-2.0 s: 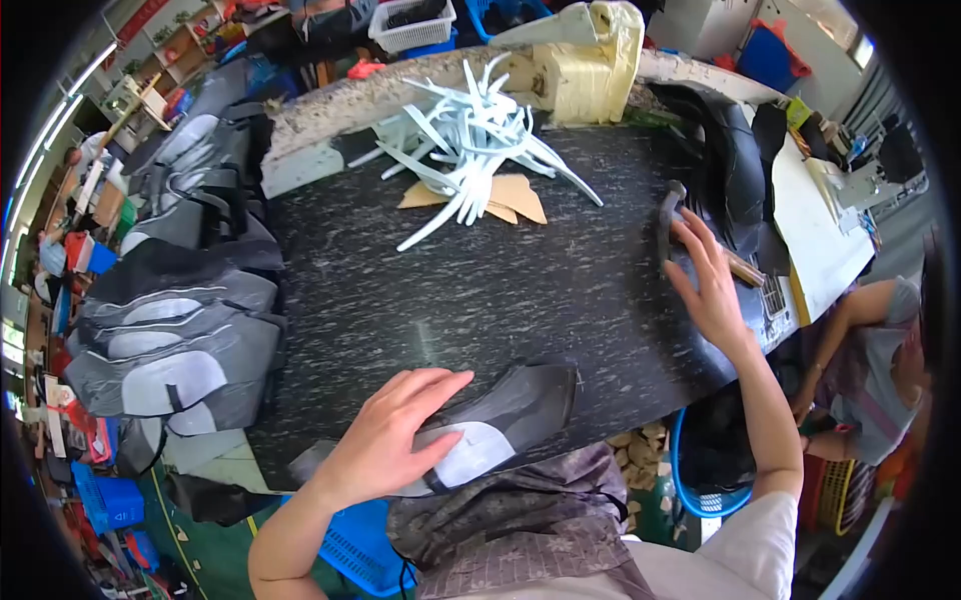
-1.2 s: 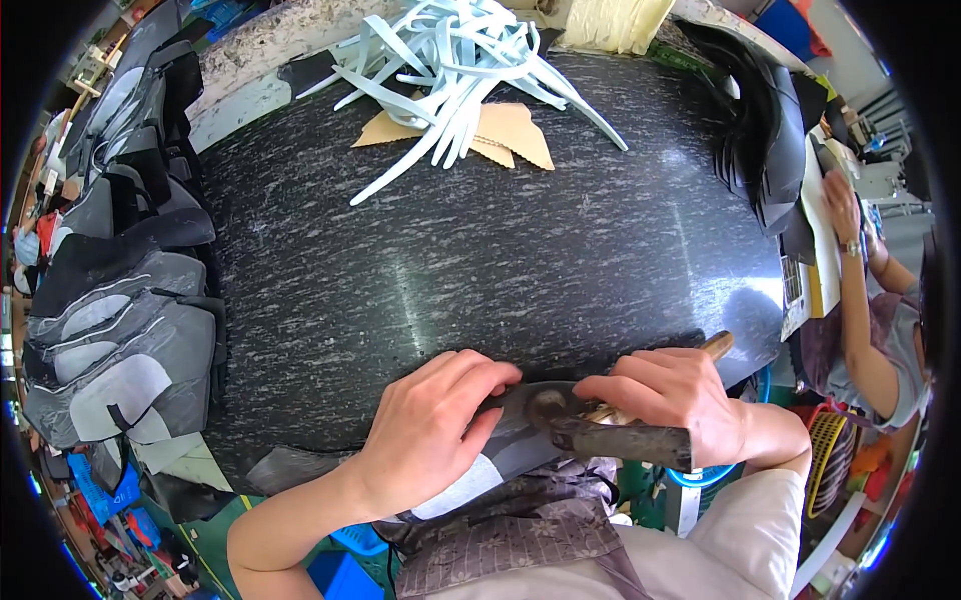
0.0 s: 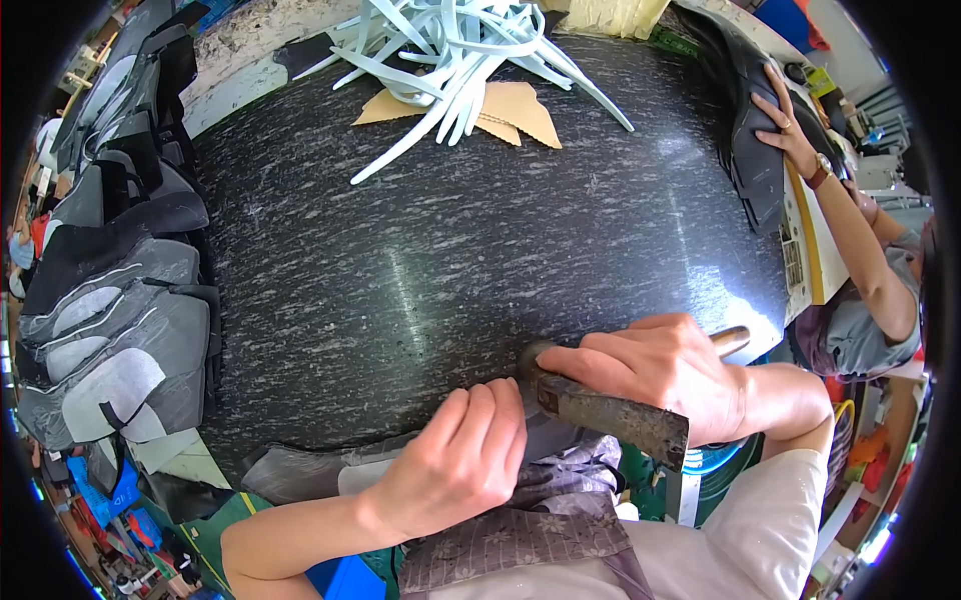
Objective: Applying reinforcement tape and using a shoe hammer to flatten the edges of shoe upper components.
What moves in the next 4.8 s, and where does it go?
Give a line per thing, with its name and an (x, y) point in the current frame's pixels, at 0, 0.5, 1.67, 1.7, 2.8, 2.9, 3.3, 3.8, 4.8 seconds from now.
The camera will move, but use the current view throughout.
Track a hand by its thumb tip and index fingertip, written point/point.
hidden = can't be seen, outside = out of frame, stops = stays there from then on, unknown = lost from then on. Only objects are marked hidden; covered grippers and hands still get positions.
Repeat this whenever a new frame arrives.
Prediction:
shoe hammer with wooden handle: (623, 394) (594, 424) (623, 393) (620, 391) (549, 430) (533, 431) (502, 441) (466, 455) (406, 428)
gray shoe upper with white patch: (428, 457) (456, 460) (487, 425) (486, 425) (480, 434) (481, 435) (486, 441) (486, 447) (495, 434)
left hand: (497, 435)/(501, 397) (466, 432)/(470, 409) (469, 413)/(475, 390) (471, 416)/(475, 393) (423, 447)/(422, 422) (426, 448)/(419, 420) (417, 453)/(402, 434) (358, 464)/(360, 440) (340, 478)/(348, 448)
right hand: (587, 404)/(559, 352) (557, 423)/(533, 391) (576, 396)/(545, 358) (577, 396)/(546, 357) (501, 429)/(469, 396) (490, 430)/(460, 401) (466, 432)/(462, 422) (434, 448)/(433, 434) (386, 441)/(363, 431)

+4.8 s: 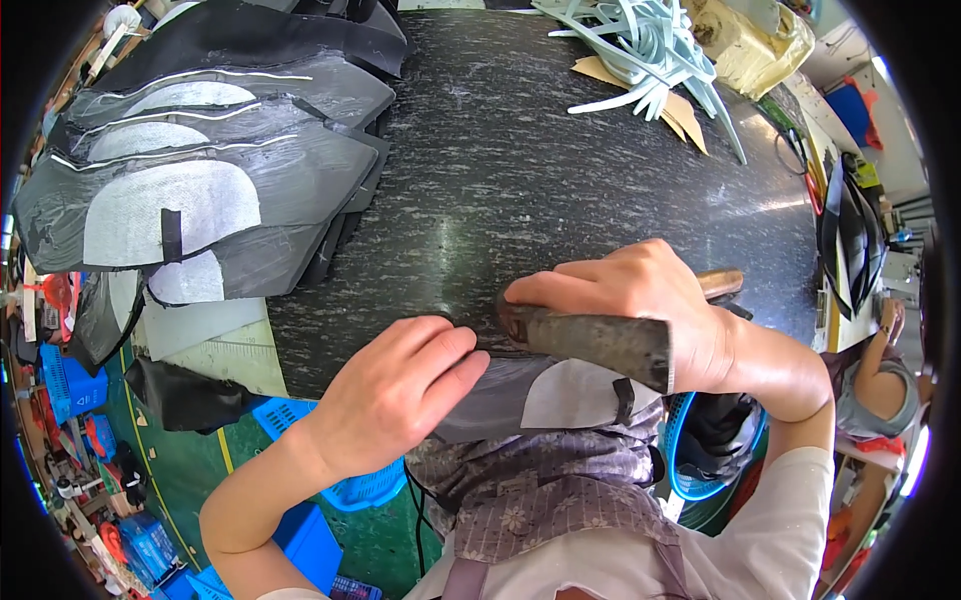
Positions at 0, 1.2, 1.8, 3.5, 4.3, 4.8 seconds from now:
shoe hammer with wooden handle: (604, 324) (535, 343) (804, 261) (299, 99) (735, 377) (758, 350)
gray shoe upper with white patch: (586, 387) (571, 396) (788, 202) (799, 218) stops
gray shoe upper with white patch: (177, 201) (177, 201) (177, 201) (174, 195) (621, 368) (616, 371)
left hand: (449, 397)/(477, 359) (418, 412)/(429, 378) (406, 309)/(418, 305) unknown
right hand: (554, 345)/(539, 328) (492, 354)/(498, 336) (772, 237)/(801, 233) (261, 143)/(253, 122) (710, 377)/(701, 342) (728, 364)/(721, 319)

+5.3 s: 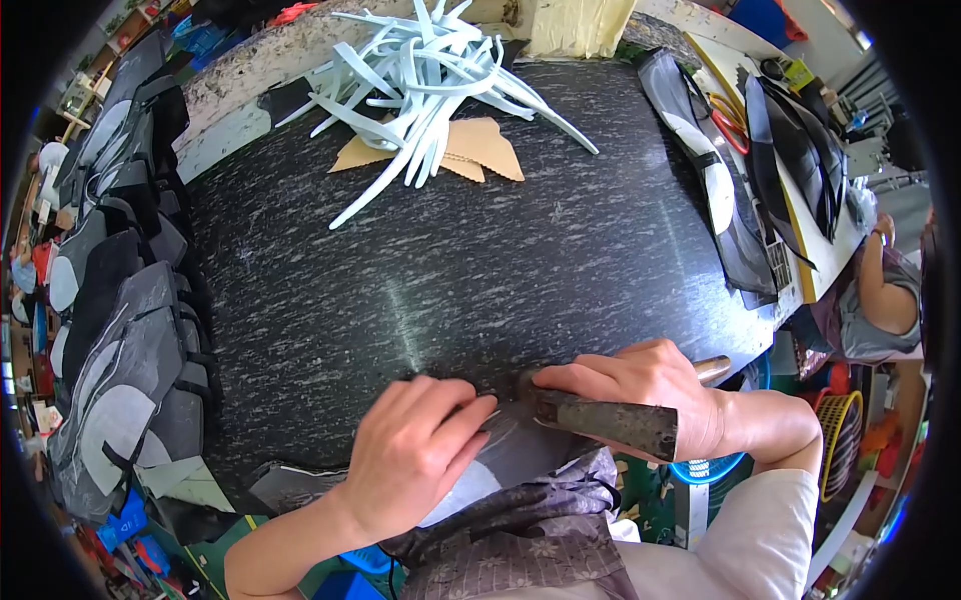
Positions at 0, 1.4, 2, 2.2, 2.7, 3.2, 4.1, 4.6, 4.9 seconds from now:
shoe hammer with wooden handle: (616, 409) (640, 363) (619, 402) (619, 407) (593, 419) (551, 447) (473, 479) (440, 474) (432, 474)
gray shoe upper with white patch: (443, 472) (468, 458) (492, 442) (482, 447) (475, 455) (461, 467) (433, 493) (429, 500) (421, 500)
left hand: (476, 433)/(486, 402) (475, 427)/(486, 411) (483, 429)/(495, 401) (471, 440)/(477, 416) (449, 457)/(458, 432) (435, 468)/(428, 445) (375, 492)/(378, 470) (351, 496)/(356, 471) (340, 482)/(327, 461)
right hand: (575, 421)/(545, 378) (569, 384)/(553, 348) (568, 408)/(553, 379) (568, 417)/(542, 383) (535, 430)/(509, 394) (495, 451)/(478, 428) (434, 471)/(432, 459) (403, 477)/(395, 463) (400, 481)/(373, 465)

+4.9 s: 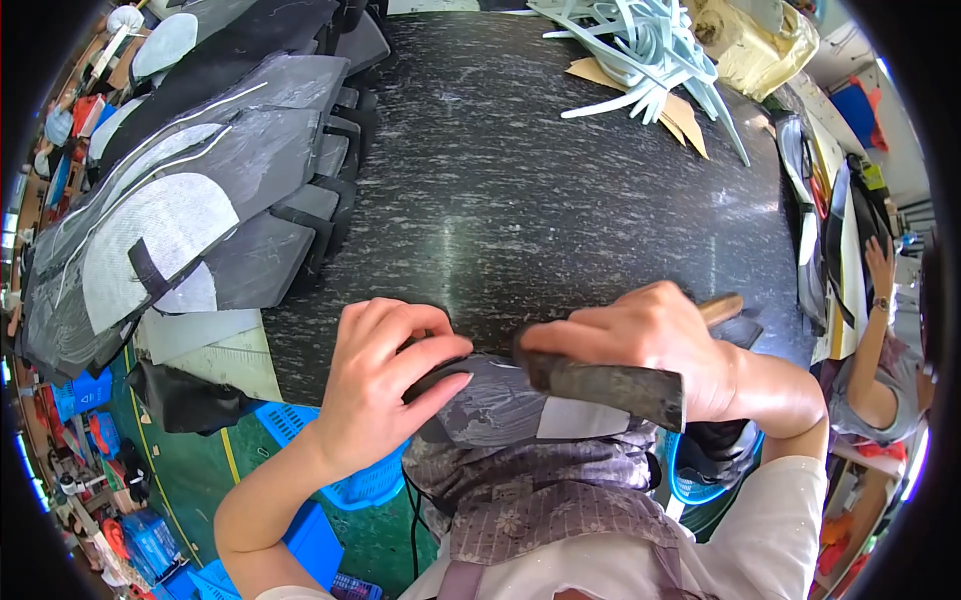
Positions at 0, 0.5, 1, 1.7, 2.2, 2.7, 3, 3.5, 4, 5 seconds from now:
shoe hammer with wooden handle: (619, 372) (596, 383) (602, 343) (831, 286) (343, 99) (384, 164) (422, 84) (703, 307) (708, 386) (731, 354)
gray shoe upper with white patch: (593, 402) (590, 411) (606, 388) (805, 211) (809, 224) stops
gray shoe upper with white patch: (162, 231) (162, 231) (162, 231) (162, 231) (141, 253) (240, 270) (380, 315) (577, 370) (591, 386) (567, 385)
gray shoe upper with white patch: hidden hidden hidden hidden hidden hidden (253, 131) (305, 115) stops
left hand: (457, 380)/(464, 348) (453, 402)/(463, 376) (429, 388)/(445, 369) (388, 282)/(381, 269) (229, 224)/(204, 194) (287, 453)/(279, 448) (134, 536)/(132, 525) (530, 361)/(569, 313) (599, 341)/(622, 319) (600, 363)/(621, 336)
right hand: (569, 379)/(550, 354) (547, 373)/(520, 343) (548, 372)/(564, 357) (813, 269)/(835, 262) (313, 147)/(294, 114) (325, 218)/(312, 184) (362, 129)/(369, 96) (654, 336)/(659, 292) (676, 408)/(682, 385) (696, 357)/(684, 308)

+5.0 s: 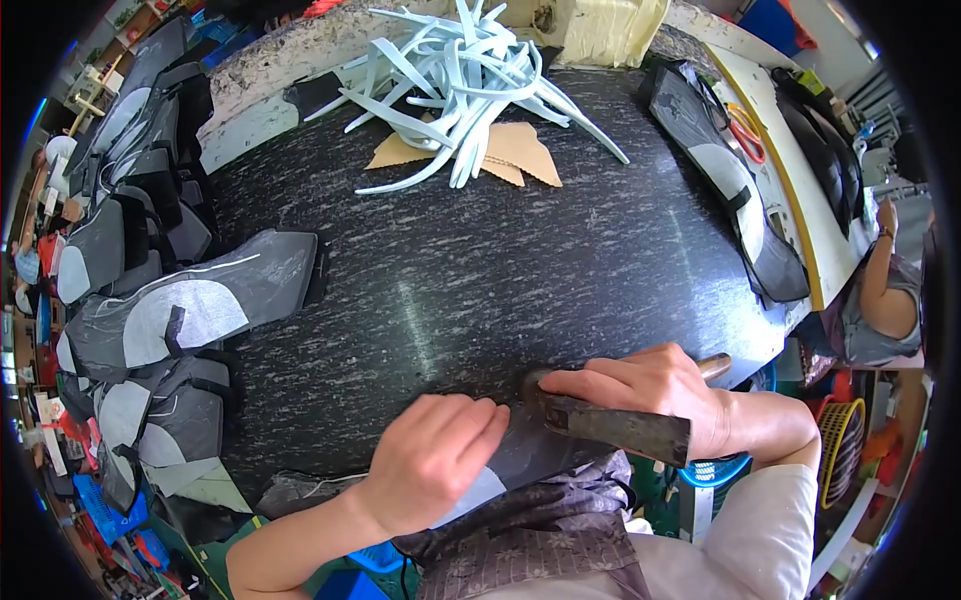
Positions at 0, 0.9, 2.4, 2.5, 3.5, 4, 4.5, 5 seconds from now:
shoe hammer with wooden handle: (623, 415) (589, 430) (596, 418) (606, 416) (515, 457) (473, 473) stops
gray shoe upper with white patch: (443, 480) (450, 488) (492, 454) (491, 454) (460, 478) (453, 486) (431, 491) (446, 482)
left hand: (487, 445)/(500, 417) (462, 464)/(475, 439) (462, 458)/(477, 426) (460, 460)/(477, 426) (420, 475)/(415, 457) (370, 492)/(381, 470) (345, 490)/(341, 476) (363, 484)/(361, 475)
right hand: (578, 428)/(549, 383) (552, 430)/(523, 404) (553, 416)/(518, 387) (551, 418)/(514, 390) (473, 459)/(469, 446) (436, 471)/(435, 457) (453, 469)/(414, 453) (453, 469)/(412, 453)

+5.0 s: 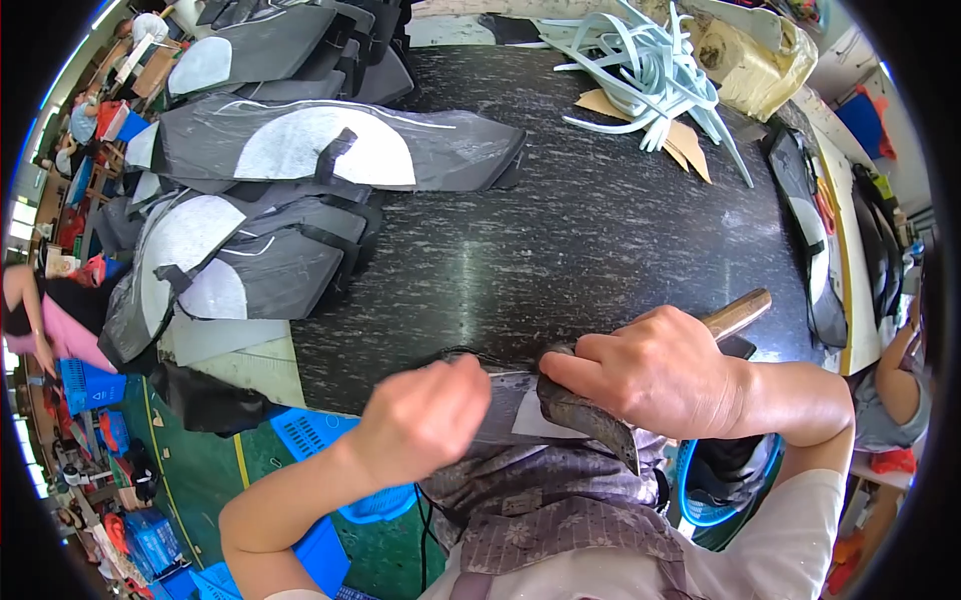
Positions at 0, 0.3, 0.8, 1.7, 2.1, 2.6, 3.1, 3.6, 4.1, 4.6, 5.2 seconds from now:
shoe hammer with wooden handle: (616, 393) (620, 393) (624, 384) (591, 385) (574, 385) (552, 382) (544, 362) (789, 327) (823, 305) (724, 401) (725, 424)
gray shoe upper with white patch: (571, 405) (579, 403) (567, 375) (527, 388) (519, 391) (519, 401) (589, 410) (771, 254) (840, 238) stops
gray shoe upper with white patch: (330, 145) (330, 145) (330, 145) (330, 145) (330, 145) (330, 145) (330, 145) (330, 145) (318, 164) (573, 380) (593, 391)
left hand: (463, 398)/(474, 384) (468, 379)/(476, 367) (477, 400)/(492, 376) (439, 398)/(460, 375) (445, 394)/(449, 365) (432, 417)/(441, 385) (430, 406)/(438, 385) (359, 288)/(367, 282) (309, 175)/(366, 112) (594, 445)/(619, 370) (632, 358)/(662, 312)
right hand: (587, 390)/(555, 364) (590, 391)/(558, 366) (582, 378)/(578, 365) (531, 388)/(533, 368) (538, 384)/(497, 355) (501, 386)/(499, 363) (505, 379)/(486, 358) (750, 324)/(791, 300) (809, 275)/(833, 253) (699, 412)/(688, 370) (700, 419)/(686, 383)

